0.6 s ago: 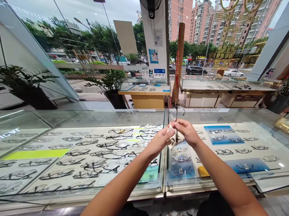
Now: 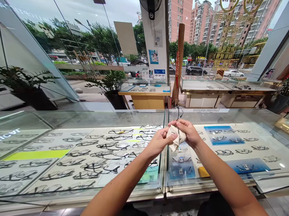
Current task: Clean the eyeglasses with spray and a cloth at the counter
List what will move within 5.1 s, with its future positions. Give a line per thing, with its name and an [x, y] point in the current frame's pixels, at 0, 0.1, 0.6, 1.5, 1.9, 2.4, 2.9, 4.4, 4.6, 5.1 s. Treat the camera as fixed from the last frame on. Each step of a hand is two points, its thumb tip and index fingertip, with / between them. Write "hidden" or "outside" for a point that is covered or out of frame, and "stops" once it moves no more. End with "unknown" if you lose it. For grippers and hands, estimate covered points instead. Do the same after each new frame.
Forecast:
cream cleaning cloth: [175, 137] [174, 137] [175, 137] [174, 132] [164, 121] [163, 127] [163, 125] [185, 142] [197, 159] [198, 158]
dark thin-rimmed eyeglasses with tag: [177, 122] [176, 122] [178, 121] [178, 121] [174, 126] [172, 136] [172, 131] [203, 111] [203, 111] [194, 117]
left hand: [178, 135]/[177, 135] [178, 133]/[176, 132] [171, 128]/[172, 139] [172, 126]/[173, 136] [159, 117]/[167, 124] [171, 131]/[169, 126] [163, 122]/[164, 130] [184, 140]/[187, 137] [193, 160]/[196, 155] [172, 128]/[170, 124]
right hand: [176, 122]/[173, 125] [175, 123]/[175, 126] [176, 126]/[177, 127] [177, 123]/[177, 123] [175, 127]/[179, 131] [171, 135]/[173, 137] [171, 133]/[174, 138] [209, 109]/[206, 114] [208, 109]/[205, 114] [197, 115]/[196, 119]

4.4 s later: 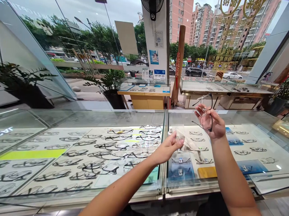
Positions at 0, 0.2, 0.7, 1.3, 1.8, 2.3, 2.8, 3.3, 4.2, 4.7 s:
cream cleaning cloth: [186, 143] [197, 160] stops
dark thin-rimmed eyeglasses with tag: [204, 112] [204, 112] [195, 118] [187, 140] [185, 113] [177, 88] [176, 85] [177, 82] [177, 81] [172, 81]
left hand: [185, 140]/[188, 137] [193, 161]/[196, 156] [173, 128]/[171, 124] [182, 147]/[177, 125] [178, 125]/[167, 101] [171, 100]/[154, 79] [165, 93]/[157, 79] [165, 90]/[155, 77] [166, 91]/[155, 74] [167, 91]/[147, 72]
right hand: [210, 110]/[207, 115] [209, 110]/[206, 115] [199, 116]/[197, 120] [187, 142]/[192, 141] [210, 107]/[190, 110] [192, 104]/[198, 85] [188, 92]/[195, 80] [190, 90]/[196, 76] [190, 91]/[199, 72] [187, 92]/[192, 77]

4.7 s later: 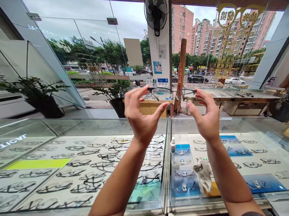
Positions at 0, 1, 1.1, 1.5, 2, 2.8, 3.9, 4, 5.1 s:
dark thin-rimmed eyeglasses with tag: [174, 93] [176, 95] [177, 95] [176, 96] [179, 96] [180, 98] [178, 99] [179, 99] [192, 105]
left hand: [169, 103]/[150, 86] [167, 103]/[155, 89] [167, 102]/[155, 90] [171, 103]/[153, 91] [172, 106]/[157, 91] [175, 109]/[158, 91] [166, 106]/[156, 90] [164, 105]/[158, 91] [119, 120]/[118, 121]
right hand: [189, 103]/[193, 88] [202, 98]/[198, 92] [202, 98]/[198, 92] [199, 97]/[195, 93] [204, 96]/[201, 94] [205, 97]/[201, 94] [204, 97]/[197, 97] [205, 99]/[196, 96] [184, 114]/[187, 113]

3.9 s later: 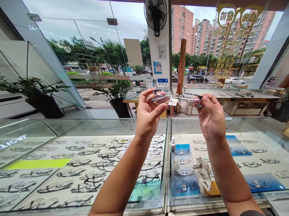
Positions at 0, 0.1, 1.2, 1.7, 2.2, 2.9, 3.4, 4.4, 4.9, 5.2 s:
dark thin-rimmed eyeglasses with tag: [177, 99] [179, 99] [191, 105] [130, 123] [130, 130] [128, 133] [127, 135] stops
white display case door: hidden hidden hidden hidden hidden hidden hidden [112, 215] outside outside
left hand: [165, 106]/[156, 90] [163, 105]/[157, 91] [120, 120]/[118, 121] [82, 164]/[79, 170] [87, 164]/[83, 170] [86, 163]/[83, 170] [81, 166]/[81, 171] [124, 211]/[122, 215] [124, 214]/outside outside
right hand: [204, 97]/[196, 97] [204, 98]/[196, 96] [183, 114]/[187, 113] [131, 128]/[135, 127] [132, 133]/[135, 128] unknown

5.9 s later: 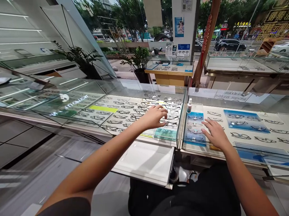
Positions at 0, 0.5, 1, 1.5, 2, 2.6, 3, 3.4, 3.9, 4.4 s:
black-framed eyeglasses: [167, 122] [166, 122] [163, 140] [164, 157] [165, 128] [167, 130] [166, 130] [167, 131] [167, 130] [167, 135]
left hand: [165, 123]/[164, 121] [167, 121]/[165, 122] [162, 143]/[159, 144] [164, 156]/[160, 156] [163, 129]/[162, 131] [166, 131]/[165, 134] [166, 133]/[165, 131] [171, 132]/[169, 128] [171, 133]/[169, 129] [163, 139]/[160, 140]

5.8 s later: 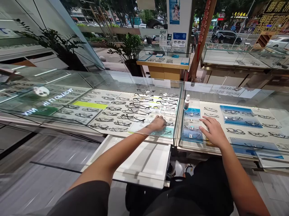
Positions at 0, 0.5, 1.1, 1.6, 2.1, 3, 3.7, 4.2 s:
dark thin-framed eyeglasses: [167, 107] [167, 107] [167, 107] [167, 107] [166, 108] [166, 108] [158, 147] [156, 122]
left hand: [165, 126]/[165, 127] [164, 126]/[165, 126] [162, 135]/[161, 138] [166, 108]/[164, 109] [164, 108]/[163, 109] [164, 109]/[163, 110] [152, 147]/[152, 148] [158, 122]/[158, 124]

